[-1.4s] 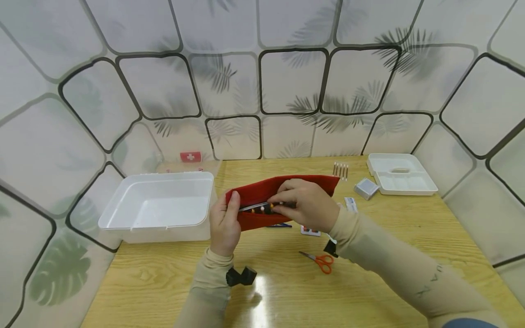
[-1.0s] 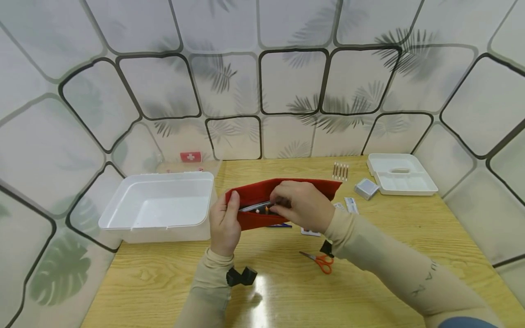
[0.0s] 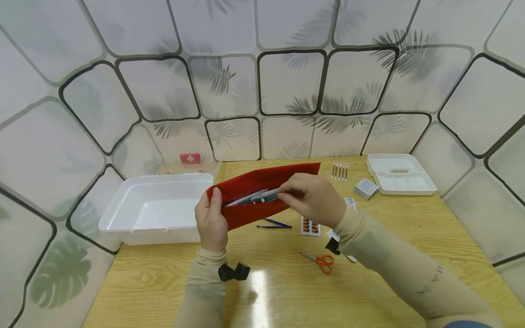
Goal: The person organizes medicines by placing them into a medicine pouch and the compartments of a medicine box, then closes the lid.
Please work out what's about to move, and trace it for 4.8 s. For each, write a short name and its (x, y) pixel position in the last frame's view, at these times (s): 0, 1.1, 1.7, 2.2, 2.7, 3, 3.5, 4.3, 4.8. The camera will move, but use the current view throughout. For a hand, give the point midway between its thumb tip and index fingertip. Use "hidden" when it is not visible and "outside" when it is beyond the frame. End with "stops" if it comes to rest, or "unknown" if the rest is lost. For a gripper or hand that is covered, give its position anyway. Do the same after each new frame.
red fabric pouch: (261, 194) (245, 187) (247, 187) (256, 191) (261, 192) (268, 195) (267, 199) (269, 201) (264, 202)
blister pack of yellow-orange capsules: (265, 198) (253, 187) (255, 187) (263, 191) (265, 195) (270, 200) (268, 205) hidden hidden
blister pack of red-green capsules: (310, 225) (310, 225) (310, 225) (316, 225) (320, 213) (313, 200) hidden (262, 207) hidden
left hand: (223, 188) (201, 185) (204, 185) (212, 186) (218, 187) (227, 189) (232, 190) (239, 191) (244, 193)
right hand: (279, 196) (309, 218) (307, 222) (313, 218) (322, 202) (321, 189) (299, 188) (269, 208) (259, 212)

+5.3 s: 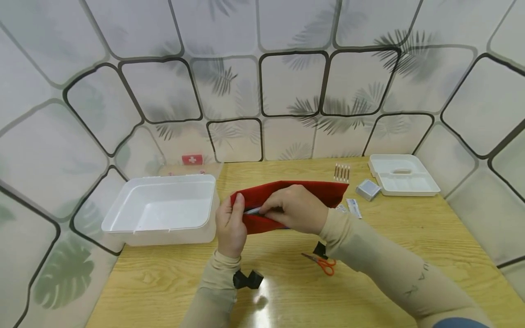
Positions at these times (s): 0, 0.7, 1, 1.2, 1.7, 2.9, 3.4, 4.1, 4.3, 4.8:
red fabric pouch: (264, 202) (272, 200) (275, 199) (278, 199) (277, 200) (247, 201) (248, 203) (255, 203) (260, 203) (267, 202)
blue plastic tweezers: (281, 227) (281, 227) (281, 227) (281, 227) (281, 227) (281, 227) (281, 227) (294, 219) (318, 209) (369, 164)
left hand: (246, 195) (235, 193) (232, 192) (238, 192) (229, 191) (203, 196) (204, 199) (211, 199) (215, 198) (223, 195)
right hand: (262, 216) (301, 178) (325, 169) (327, 173) (326, 169) (337, 223) (302, 231) (301, 220) (324, 203) (386, 161)

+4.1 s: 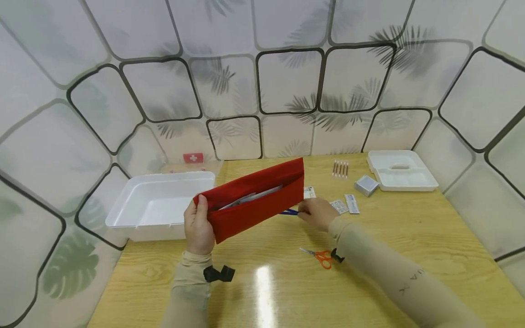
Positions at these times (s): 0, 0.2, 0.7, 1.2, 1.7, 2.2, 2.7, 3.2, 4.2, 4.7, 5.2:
red fabric pouch: (252, 198) (257, 198) (263, 197) (270, 196) (273, 196) (273, 197) (272, 196) (269, 195) (257, 190) stops
blue plastic tweezers: (289, 212) (311, 202) (355, 156) (330, 167) (312, 174) (301, 183) hidden hidden hidden hidden hidden
orange-handled scissors: (319, 256) (319, 256) (319, 256) (319, 256) (319, 256) (319, 256) (319, 256) (319, 256) (319, 256) (316, 253) (315, 246)
left hand: (209, 194) (213, 193) (220, 190) (227, 189) (231, 190) (232, 191) (232, 191) (224, 189) (212, 186) stops
right hand: (299, 215) (321, 198) (379, 155) (357, 166) (333, 170) (314, 184) (317, 184) (320, 181) (318, 249) (320, 257) (316, 248)

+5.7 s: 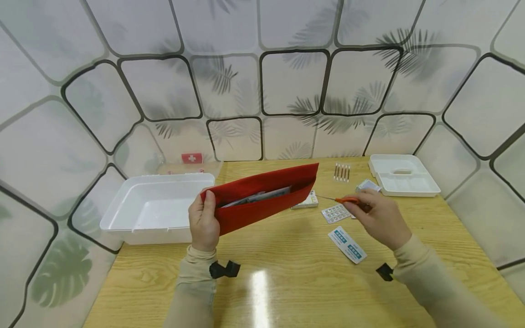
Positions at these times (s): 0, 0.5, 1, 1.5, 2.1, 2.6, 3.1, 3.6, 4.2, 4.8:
red fabric pouch: (262, 197) (270, 203) (276, 205) (279, 207) (277, 212) (274, 210) (249, 191) (243, 190) stops
orange-handled scissors: (341, 200) (335, 191) (315, 194) (307, 200) hidden hidden hidden hidden hidden hidden
left hand: (218, 191) (230, 193) (239, 196) (243, 197) (246, 200) (238, 197) (211, 189) (203, 187) stops
right hand: (343, 206) (339, 193) (320, 196) (316, 201) (309, 208) (304, 207) (331, 162) (341, 162) (337, 177) (338, 178)

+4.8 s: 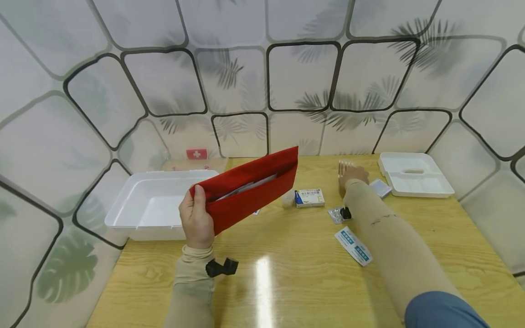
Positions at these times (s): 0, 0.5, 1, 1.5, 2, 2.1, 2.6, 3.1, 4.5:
red fabric pouch: (247, 189) (248, 189) (247, 189) (249, 189) (256, 192) (257, 192) (260, 193) (267, 197) (277, 210)
bunch of cotton swabs: (345, 168) (336, 170) (332, 172) (334, 173) (339, 168) (342, 166) (343, 162) (346, 168) (276, 217)
left hand: (206, 185) (207, 185) (206, 185) (208, 186) (215, 187) (216, 187) (218, 188) (226, 191) (248, 198)
right hand: (346, 177) (342, 182) (336, 180) (340, 181) (343, 170) (343, 168) (336, 162) (337, 168) (288, 213)

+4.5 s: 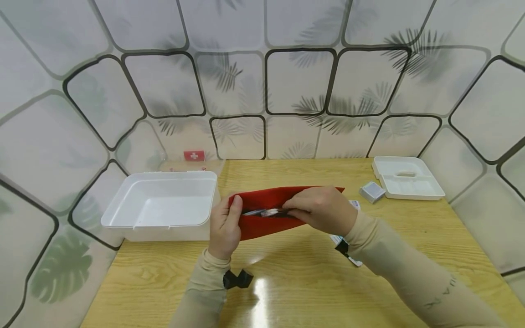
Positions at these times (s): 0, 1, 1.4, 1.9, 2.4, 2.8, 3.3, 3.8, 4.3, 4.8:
red fabric pouch: (275, 210) (272, 210) (246, 192) (242, 191) (242, 191) (242, 191) (246, 192) (248, 192) (259, 197) (266, 201)
small light-blue medicine box: (372, 191) (372, 191) (372, 191) (372, 191) (373, 191) (369, 190) (347, 186) (346, 188) (344, 188) (351, 166)
left hand: (246, 198) (232, 194) (203, 187) (198, 186) (199, 186) (199, 186) (202, 186) (204, 187) (216, 189) (221, 192)
right hand: (286, 213) (282, 214) (333, 176) (379, 183) (373, 189) (369, 191) (347, 187) (350, 184) (345, 186) (356, 166)

